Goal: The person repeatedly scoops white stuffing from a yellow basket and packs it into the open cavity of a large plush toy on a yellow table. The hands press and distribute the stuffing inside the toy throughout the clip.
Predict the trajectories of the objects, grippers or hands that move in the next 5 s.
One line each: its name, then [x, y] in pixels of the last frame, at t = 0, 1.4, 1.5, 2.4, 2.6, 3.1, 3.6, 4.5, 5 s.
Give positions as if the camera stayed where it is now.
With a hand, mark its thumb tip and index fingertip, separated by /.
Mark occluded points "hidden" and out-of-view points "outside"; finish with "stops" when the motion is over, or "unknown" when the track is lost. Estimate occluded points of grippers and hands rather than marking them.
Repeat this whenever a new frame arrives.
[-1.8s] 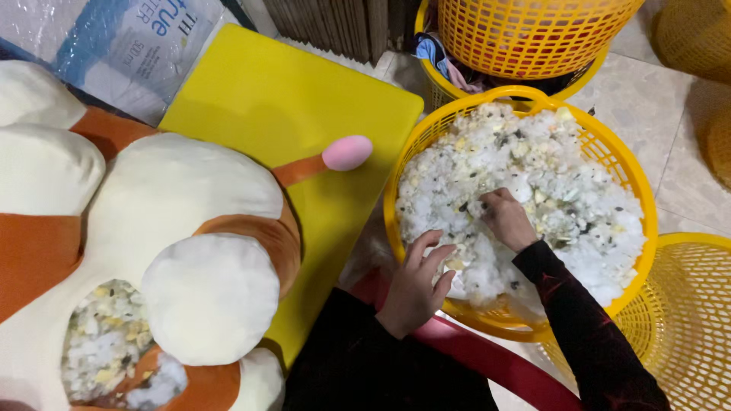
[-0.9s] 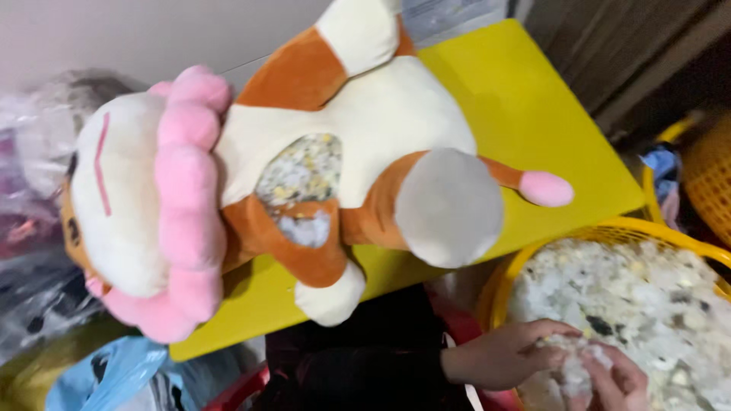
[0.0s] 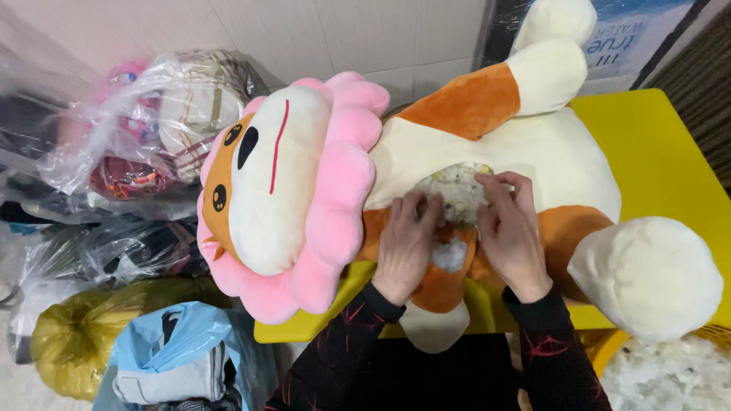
plush lion with pink mane: [434, 188] [440, 184] [441, 183] [437, 183] [431, 180] [440, 184] [439, 185] [419, 182] [419, 182]
left hand: [428, 226]/[438, 194] [404, 162]/[402, 150] [413, 178]/[402, 147] [392, 144]/[401, 102] [392, 152]/[392, 104] [434, 146]/[464, 102] [447, 197]/[459, 153] outside outside
right hand: [485, 211]/[478, 180] [459, 190]/[480, 143] [448, 194]/[489, 134] [465, 200]/[507, 135] [467, 210]/[510, 143] [487, 193]/[498, 145] [509, 188]/[513, 146] outside outside

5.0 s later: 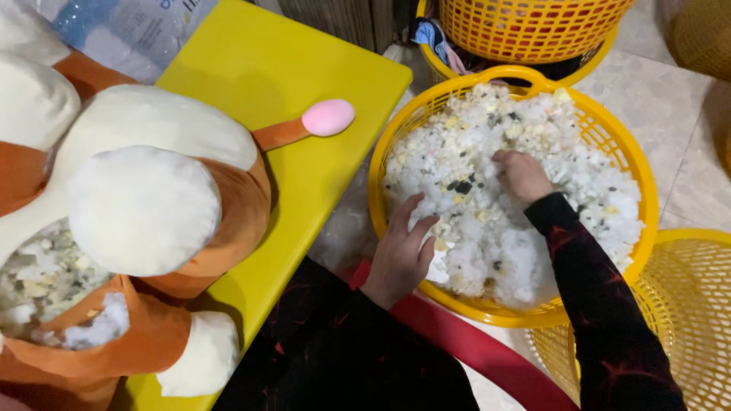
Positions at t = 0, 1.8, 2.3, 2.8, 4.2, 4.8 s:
plush lion with pink mane: [40, 268] [40, 268] [45, 241] [45, 265] [38, 264] [12, 275]
handful of white stuffing: hidden [464, 221] outside hidden hidden hidden
stuffing clump with dark scrap: [460, 187] hidden [167, 311] outside [40, 278] [40, 278]
left hand: [432, 240]/[436, 217] [474, 262]/[481, 238] [18, 298]/outside outside outside [309, 304]/[308, 288]

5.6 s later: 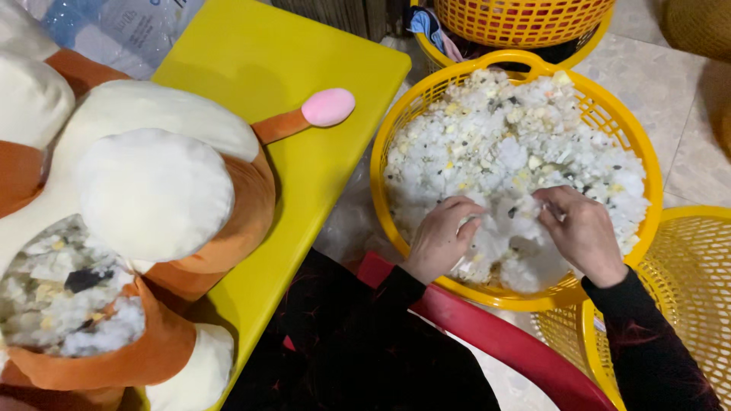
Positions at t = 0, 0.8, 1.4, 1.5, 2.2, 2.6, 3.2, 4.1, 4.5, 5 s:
plush lion with pink mane: [51, 268] [51, 268] [51, 268] [51, 268] [52, 256] [65, 253] [7, 326] [8, 318] [84, 240] [112, 236]
handful of white stuffing: [508, 223] [460, 190] [150, 333] [20, 349] [31, 257] hidden hidden hidden hidden hidden
left hand: [482, 224]/[483, 209] [441, 185]/[434, 168] [145, 363]/[113, 337] [3, 381]/outside [85, 294]/[81, 278] [54, 309]/[60, 303] [147, 406]/outside outside outside [47, 272]/outside
right hand: [540, 217]/[537, 198] [507, 225]/[517, 166] [180, 344]/[138, 337] [81, 341]/[28, 345] [62, 293]/[40, 271] [80, 278]/[119, 246] [104, 340]/[55, 313] outside outside/[31, 171] [76, 215]/[26, 151]

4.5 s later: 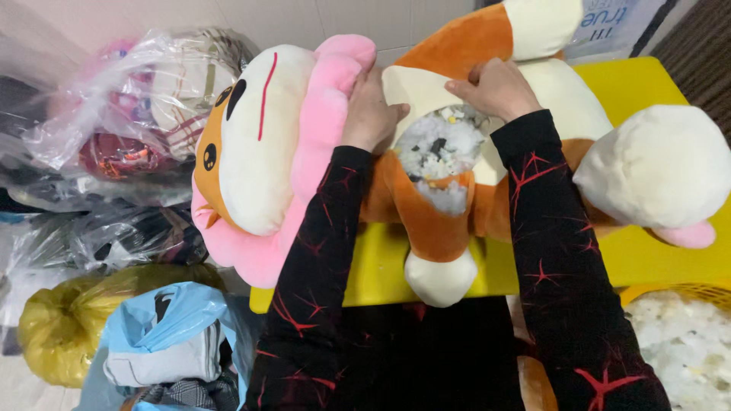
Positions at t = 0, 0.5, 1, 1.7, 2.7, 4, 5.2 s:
plush lion with pink mane: [428, 139] [427, 146] [419, 142] [420, 131] [415, 142] [415, 145] [416, 128]
left hand: [402, 107]/[383, 76] [400, 137]/[373, 73] [377, 102]/[377, 88] [405, 133]/[393, 104] [446, 162]/[445, 149] [437, 164]/[429, 157] outside
right hand: [449, 89]/[474, 87] [450, 125]/[472, 72] [448, 103]/[465, 106] [442, 120]/[435, 104] [468, 138]/[466, 122] [482, 203]/[485, 163] outside

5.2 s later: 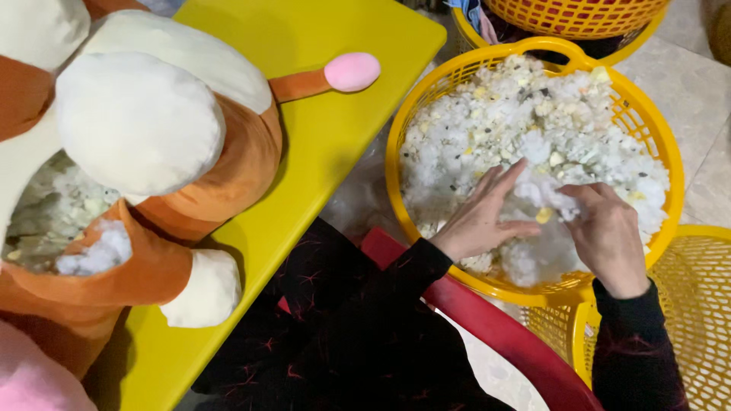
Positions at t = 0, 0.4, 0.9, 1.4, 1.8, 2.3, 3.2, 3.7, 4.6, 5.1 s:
plush lion with pink mane: [51, 205] [51, 205] [51, 205] [31, 202] [96, 187] [47, 219] [37, 199] [37, 199] [21, 192] [59, 196]
handful of white stuffing: [541, 194] [548, 188] [505, 213] outside [82, 204] hidden hidden hidden hidden hidden
handful of white stuffing: hidden hidden hidden hidden hidden hidden [540, 208] [514, 205] [33, 186] hidden
left hand: [537, 230]/[521, 163] [536, 189]/[542, 174] [484, 225]/[483, 193] outside [68, 232]/[64, 209] [65, 286]/[41, 252] [491, 224]/[498, 200] [505, 236]/[495, 178] [57, 238]/[47, 217] [181, 259]/[166, 208]
right hand: [570, 221]/[565, 191] [546, 221]/[636, 159] [506, 226]/[508, 197] [16, 244]/outside [100, 193]/[64, 180] [308, 251]/[284, 235] [545, 219]/[545, 199] [514, 218]/[522, 176] [97, 206]/[69, 197] [389, 225]/[368, 198]

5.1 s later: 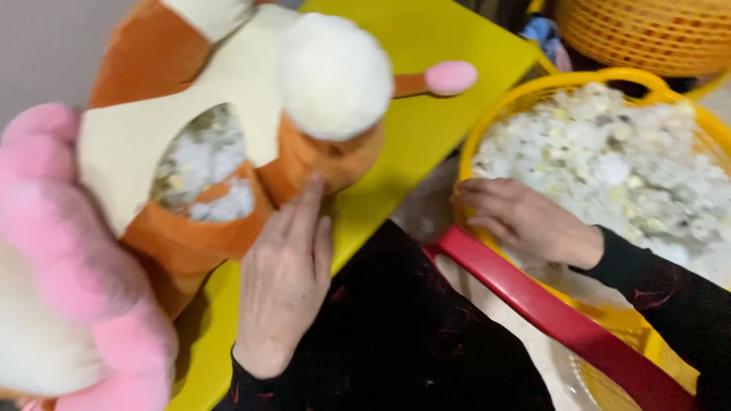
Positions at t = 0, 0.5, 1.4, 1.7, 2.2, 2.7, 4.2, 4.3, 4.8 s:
plush lion with pink mane: [177, 166] [177, 166] [177, 166] [177, 166] [177, 166] [177, 166] [158, 188] [159, 189] [188, 181]
handful of white stuffing: hidden hidden [589, 192] [537, 183] [589, 170] [265, 192] hidden hidden hidden
handful of white stuffing: hidden [695, 219] [697, 183] outside [606, 210] [477, 229] hidden hidden hidden
left hand: [320, 227]/[313, 183] [575, 255]/[588, 229] [567, 201]/[576, 177] [530, 189]/[534, 175] [594, 176]/[601, 160] [266, 220]/[256, 178] [203, 247]/[178, 210] [203, 263]/[176, 221] [210, 235]/[204, 235]
right hand: [476, 223]/[456, 197] [677, 226]/[708, 195] [690, 202]/[696, 161] outside [610, 216]/[600, 185] [493, 235]/[462, 216] [255, 182]/[208, 160] [272, 203]/[212, 167] [275, 183]/[268, 177]

